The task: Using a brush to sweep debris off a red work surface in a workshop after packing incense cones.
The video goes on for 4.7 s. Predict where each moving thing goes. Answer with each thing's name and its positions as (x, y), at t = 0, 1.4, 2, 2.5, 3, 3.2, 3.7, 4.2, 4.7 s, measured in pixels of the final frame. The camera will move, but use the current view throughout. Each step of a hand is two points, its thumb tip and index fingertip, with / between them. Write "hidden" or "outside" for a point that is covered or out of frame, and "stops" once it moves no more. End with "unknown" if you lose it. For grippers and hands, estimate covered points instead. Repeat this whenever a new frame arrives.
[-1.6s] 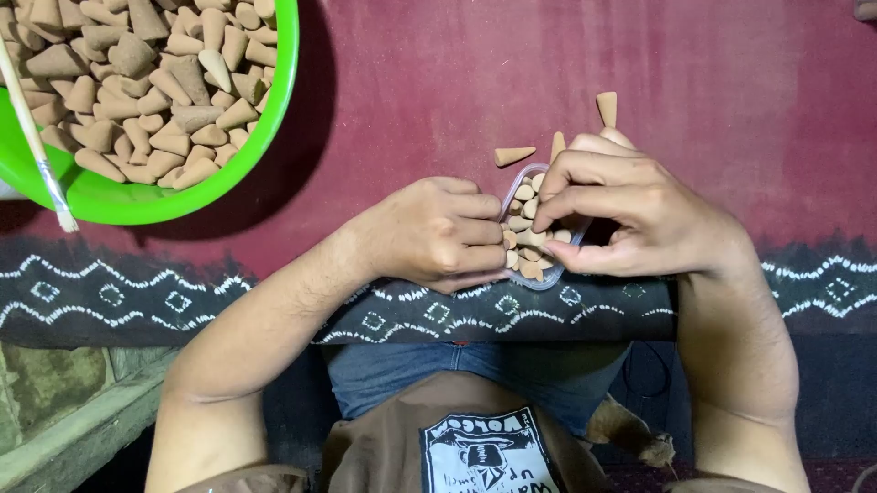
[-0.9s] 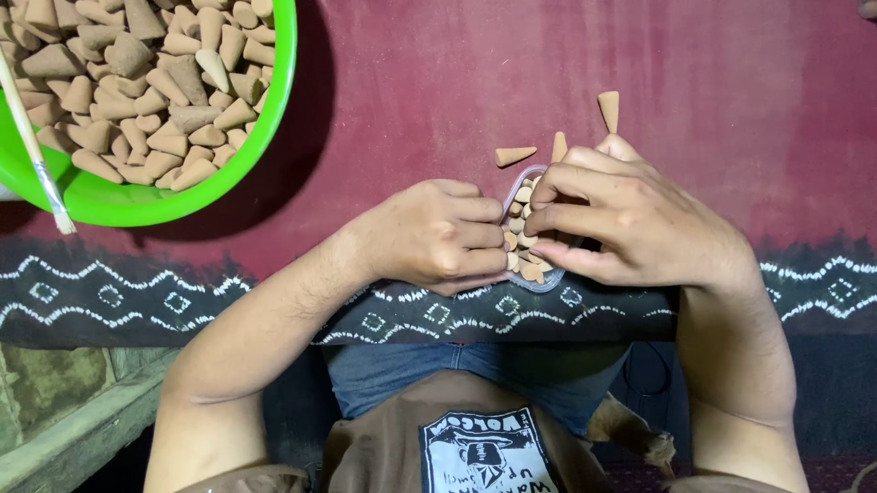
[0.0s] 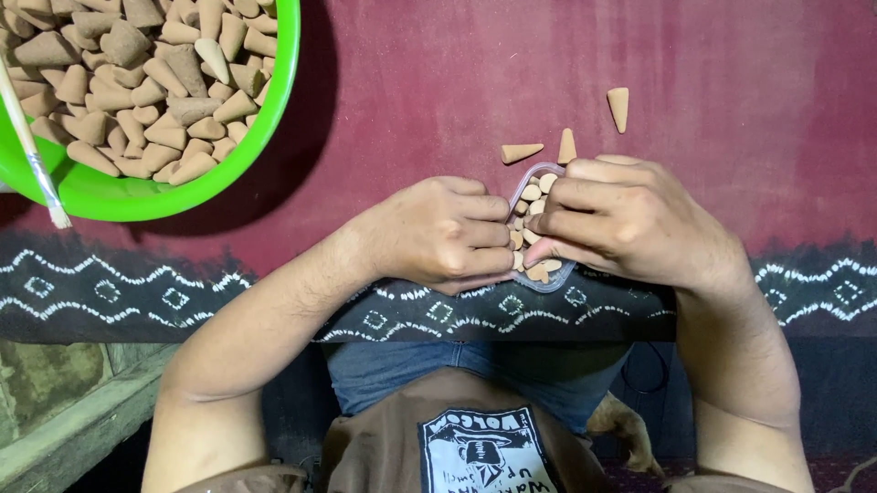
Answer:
small clear tub of incense cones: (544, 229) (551, 216) (548, 218) (545, 208) (547, 208) (547, 206) (545, 204) (545, 210) (555, 205)
left hand: (519, 261)/(490, 257) (521, 227)/(513, 223) (511, 218)/(525, 223) (501, 203)/(507, 210) (507, 204)/(484, 220) (508, 204)/(479, 221) (509, 202)/(479, 219) (509, 218)/(498, 216) (509, 224)/(517, 214)
right hand: (523, 257)/(563, 231) (564, 228)/(549, 201) (553, 207)/(550, 197) (543, 212)/(540, 198) (531, 211)/(535, 196) (529, 221)/(545, 205) (524, 219)/(530, 213) (554, 209)/(560, 209) (595, 113)/(620, 93)

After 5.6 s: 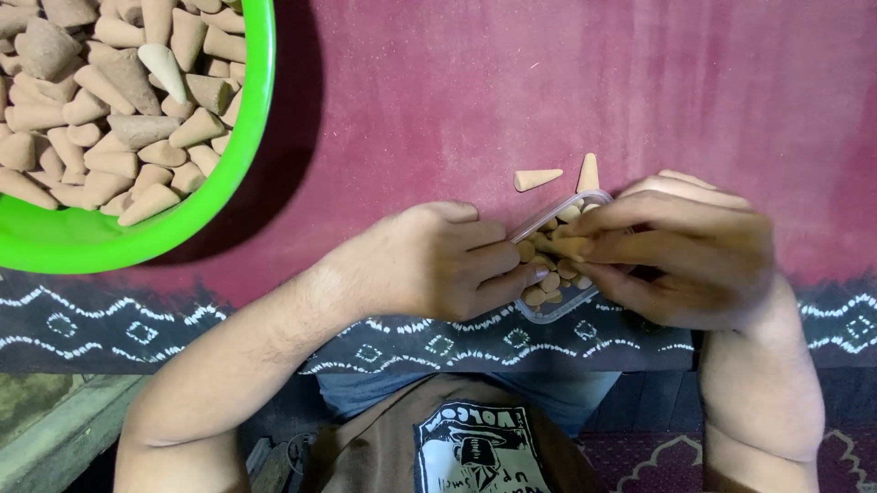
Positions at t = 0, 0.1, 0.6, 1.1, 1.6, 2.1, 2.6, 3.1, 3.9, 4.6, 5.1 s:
small clear tub of incense cones: (569, 256) (569, 256) (571, 257) (572, 259) (574, 255) (575, 254) (567, 267) (564, 272) (559, 282) stops
tan incense cone: (570, 248) (555, 242) (550, 238) hidden hidden hidden hidden hidden hidden hidden hidden
tan incense cone with blunt tip: (588, 174) (588, 174) (588, 174) (590, 174) hidden hidden hidden (609, 187) stops
pointed tan incense cone: (537, 178) (537, 178) (537, 178) (537, 178) (537, 178) (537, 178) (536, 176) (602, 245) (612, 123) (617, 129) (617, 129)
pale incense cone: hidden hidden hidden hidden hidden hidden hidden hidden hidden (562, 261) (567, 281)
left hand: (523, 262)/(536, 267) (522, 257)/(537, 265) (528, 261)/(523, 271) (525, 256)/(530, 253) (524, 255)/(507, 260) (521, 256)/(510, 263) (514, 270)/(501, 270) (507, 258)/(497, 272) (222, 103)/(97, 50) (528, 258)/(550, 239) (533, 246)/(536, 221)
right hand: (572, 265)/(580, 256) (559, 254)/(568, 255) (552, 249)/(554, 242) (590, 170)/(580, 146) (630, 202)/(597, 188) (636, 215)/(652, 195) (562, 196)/(519, 194) (613, 266)/(624, 246) (621, 120)/(639, 107) (591, 279)/(623, 256) (577, 292)/(590, 281)

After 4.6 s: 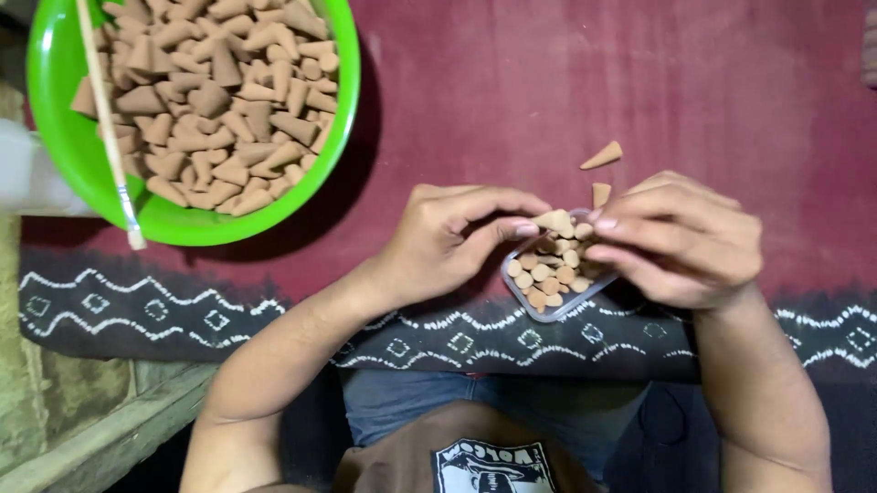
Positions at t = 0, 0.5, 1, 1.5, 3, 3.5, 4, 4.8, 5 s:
small clear tub of incense cones: (562, 266) (562, 266) (554, 261) (557, 263) (678, 209) (840, 17) outside outside outside
pale incense cone: (552, 220) (563, 253) (548, 254) hidden hidden hidden hidden hidden hidden
left hand: (527, 219)/(543, 205) (533, 220)/(536, 205) (530, 239)/(522, 240) (530, 235)/(525, 244) (468, 166)/(484, 195) (444, 177)/(448, 202) (454, 171)/(457, 202) (778, 178)/(818, 50) (830, 115)/outside
right hand: (580, 248)/(599, 222) (571, 263)/(580, 251) (547, 263)/(576, 267) (554, 250)/(569, 276) (634, 248)/(649, 164) (769, 43)/(841, 36) (800, 42)/outside outside outside

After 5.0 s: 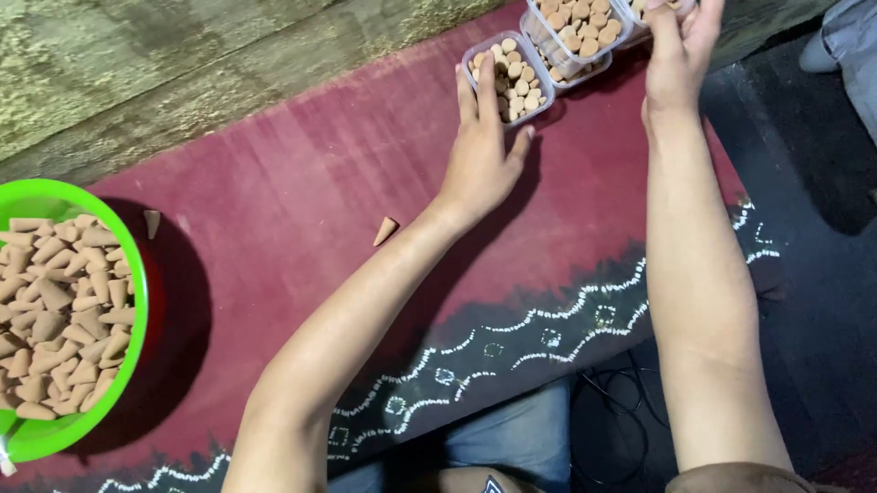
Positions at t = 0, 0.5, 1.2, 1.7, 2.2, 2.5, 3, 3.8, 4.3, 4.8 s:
small clear tub of incense cones: (507, 79) (513, 65) (506, 66) (474, 95) stops
tan incense cone with blunt tip: (401, 260) (401, 260) (401, 260) (401, 260) (401, 260) (376, 284) (319, 250) (304, 285) hidden hidden
pointed tan incense cone: (386, 230) (386, 230) hidden hidden hidden hidden (266, 276) (280, 281) (273, 295) (266, 309)
left hand: (527, 133)/(488, 54) (561, 105)/(557, 30) (562, 87)/(557, 24) (403, 281)/(410, 260) (348, 291)/(362, 275) (305, 293)/(309, 277) (277, 283)/(260, 256) (283, 286)/(267, 267) (241, 304)/(239, 291) (48, 336)/(52, 341)
right hand: outside outside outside (626, 43)/(627, 28) (426, 247)/(403, 224) (391, 308)/(358, 305) (303, 263)/(295, 245) (287, 305)/(268, 277) (301, 298)/(293, 288) (292, 305)/(282, 295)

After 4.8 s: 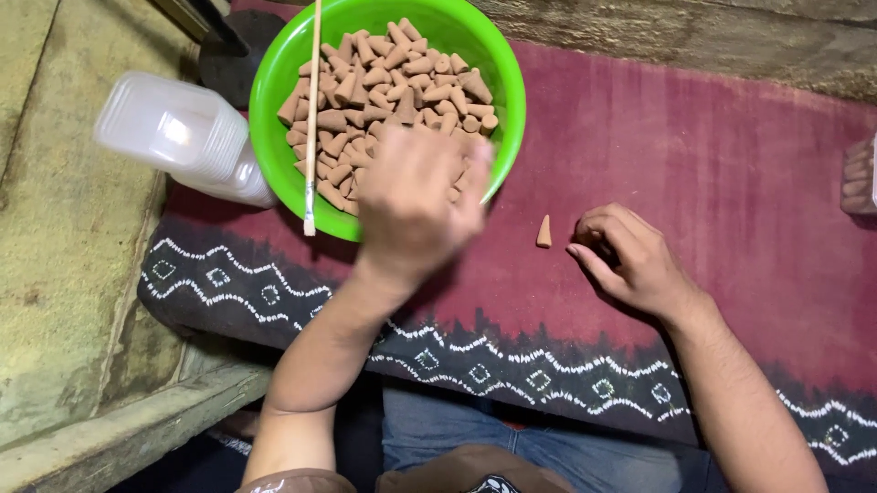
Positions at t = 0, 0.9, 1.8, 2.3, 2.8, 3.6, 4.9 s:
long wooden paintbrush: (314, 110) (378, 79) (716, 177) (652, 187) (666, 173) (657, 168) (805, 232)
pointed tan incense cone: (544, 233) (510, 161) hidden hidden hidden hidden hidden
left hand: (475, 151)/(464, 155) (385, 117)/(385, 103) (564, 250)/(540, 233) (571, 283)/(558, 244) (566, 286)/(564, 239) (566, 278)/(568, 221) (569, 296)/(550, 212)
right hand: (572, 244)/(574, 231) (511, 194)/(500, 174) (729, 149)/(720, 174) (625, 170)/(627, 170) (648, 154)/(651, 161) (643, 156)/(639, 152) (780, 215)/(771, 229)

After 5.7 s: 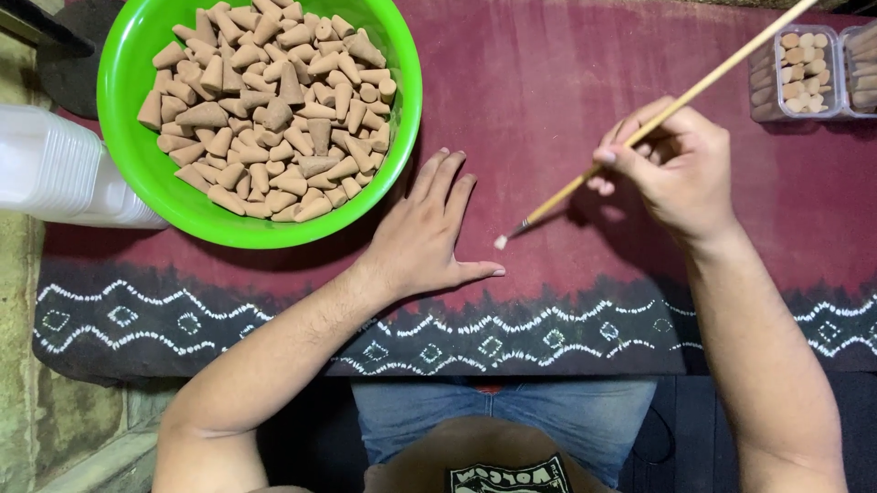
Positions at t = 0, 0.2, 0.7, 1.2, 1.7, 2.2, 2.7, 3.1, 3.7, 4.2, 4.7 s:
long wooden paintbrush: (658, 119) (684, 107) (678, 116) (676, 90) (654, 85) (648, 81) (665, 59) (671, 50) (688, 5) (724, 7) (713, 44)
right hand: (601, 146)/(618, 145) (636, 98)/(664, 108) (646, 109)/(663, 116) (648, 83)/(660, 89) (613, 85)/(617, 93) (611, 74)/(619, 88) (655, 32)/(659, 50) (664, 21)/(669, 39) outside/(706, 7) outside/(729, 1) (727, 4)/(706, 33)

